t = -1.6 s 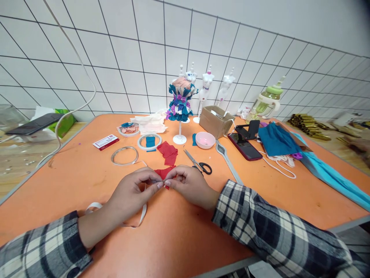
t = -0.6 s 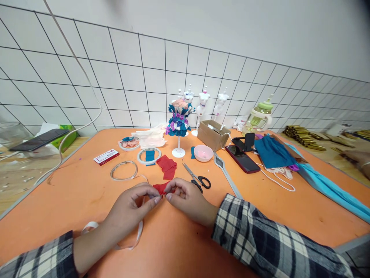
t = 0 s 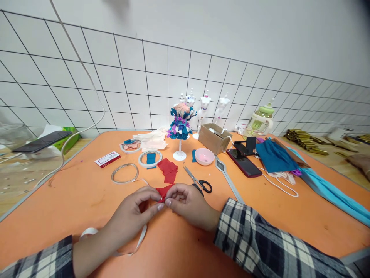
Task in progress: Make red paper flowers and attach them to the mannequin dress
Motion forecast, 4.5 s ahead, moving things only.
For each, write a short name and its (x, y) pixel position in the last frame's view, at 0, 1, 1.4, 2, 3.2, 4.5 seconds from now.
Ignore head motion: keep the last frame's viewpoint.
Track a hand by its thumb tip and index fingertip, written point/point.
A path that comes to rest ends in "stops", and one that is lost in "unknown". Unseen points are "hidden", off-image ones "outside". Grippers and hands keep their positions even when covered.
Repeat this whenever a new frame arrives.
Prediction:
left hand: (164, 202)/(163, 203) (160, 203)/(157, 211) (157, 210)/(160, 212) (160, 204)/(165, 195) (163, 205)/(163, 208) (166, 210)/(164, 218)
right hand: (165, 203)/(167, 201) (167, 203)/(169, 201) (170, 199)/(172, 203) (169, 200)/(170, 201) (166, 209)/(167, 209) (171, 206)/(167, 201)

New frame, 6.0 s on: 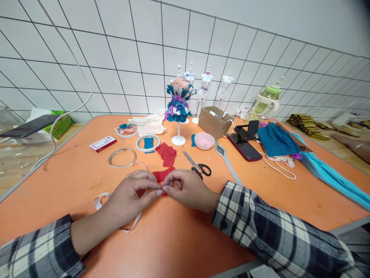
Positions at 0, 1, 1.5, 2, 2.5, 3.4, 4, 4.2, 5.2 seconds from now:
left hand: (164, 190)/(164, 194) (162, 187)/(163, 190) (161, 188)/(161, 192) (160, 185)/(160, 190) (159, 183)/(162, 178) (165, 193)/(164, 196) (160, 183)/(158, 185) (161, 183)/(158, 185) (163, 190)/(160, 192)
right hand: (164, 190)/(164, 189) (166, 189)/(166, 188) (164, 191)/(166, 190) (169, 187)/(163, 179) (163, 184)/(167, 186) (166, 192)/(168, 193) (166, 189)/(168, 188) (163, 188)/(166, 186) (165, 188)/(163, 185)

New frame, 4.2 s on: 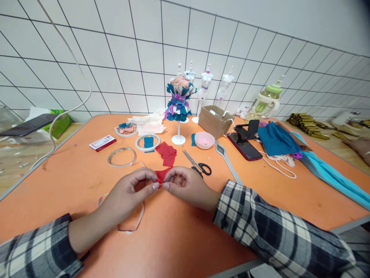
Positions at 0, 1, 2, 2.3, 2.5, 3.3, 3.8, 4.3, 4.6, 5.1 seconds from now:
left hand: (161, 183)/(158, 185) (163, 189)/(160, 191) (163, 187)/(160, 189) (164, 188)/(161, 189) (165, 186)/(162, 178) (165, 190)/(163, 193) (164, 186)/(162, 189) (163, 188)/(162, 191) (162, 187)/(160, 189) (159, 183)/(159, 186)

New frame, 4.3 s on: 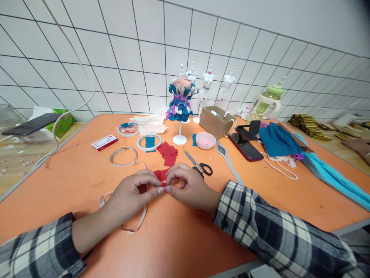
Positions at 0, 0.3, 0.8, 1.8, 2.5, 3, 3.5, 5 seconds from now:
small red paper flower: (164, 185) (164, 184) (163, 183) (177, 122) (182, 126) stops
left hand: (165, 187)/(163, 191) (164, 186)/(162, 189) (161, 182)/(160, 185) (180, 134)/(180, 134) (181, 136)/(181, 138) stops
right hand: (166, 189)/(167, 187) (166, 188)/(166, 180) (163, 185)/(166, 184) (179, 122)/(179, 124) (185, 124)/(188, 128) (187, 123)/(195, 126) (185, 126)/(186, 123) (187, 124)/(185, 125)

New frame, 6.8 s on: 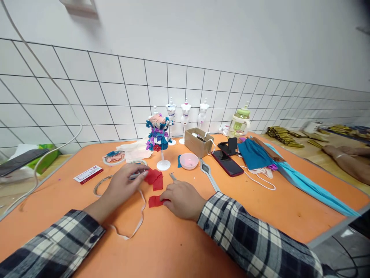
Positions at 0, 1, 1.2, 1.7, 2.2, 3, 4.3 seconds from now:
red crepe paper piece: (156, 202) (160, 191) stops
thin tape roll: (106, 186) (111, 188) (131, 195) (133, 200) (133, 205) (140, 212) (142, 202)
white tape backing strip: (136, 229) (138, 236) (151, 267) outside (164, 269) outside (147, 277)
left hand: (146, 172)/(148, 170) (119, 194)/(118, 197) (130, 207)/(139, 195) (136, 211)/(141, 186) (138, 221)/(150, 202) (144, 226)/(158, 210) (141, 222)/(150, 218)
right hand: (163, 202)/(161, 201) (164, 197)/(158, 194) (153, 207)/(152, 179) (149, 213)/(148, 213) (145, 226)/(141, 218) (152, 210)/(152, 210) (153, 205)/(164, 212)

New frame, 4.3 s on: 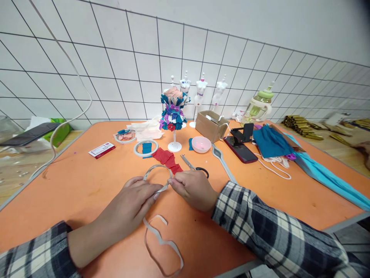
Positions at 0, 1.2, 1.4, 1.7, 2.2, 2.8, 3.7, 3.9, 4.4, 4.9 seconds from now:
thin tape roll: (158, 178) (155, 180) (155, 181) (153, 185) (153, 185) (149, 179) (138, 162) stops
white tape backing strip: (163, 242) (161, 242) (159, 245) (159, 245) (159, 243) (155, 244) (127, 179) stops
left hand: (156, 196)/(164, 193) (158, 192)/(156, 197) (157, 192)/(159, 194) (155, 192)/(153, 196) (153, 192)/(156, 192) (150, 183)/(153, 185) (130, 171)/(138, 161) (161, 184)/(170, 171) (194, 174)/(197, 166) (193, 175)/(196, 169)
right hand: (167, 182)/(178, 189) (171, 183)/(170, 185) (171, 183)/(171, 184) (170, 187)/(169, 188) (165, 190)/(165, 192) (158, 210)/(157, 211) (202, 163)/(198, 165) (202, 165)/(199, 169) (203, 164)/(201, 168) (210, 163)/(207, 165)

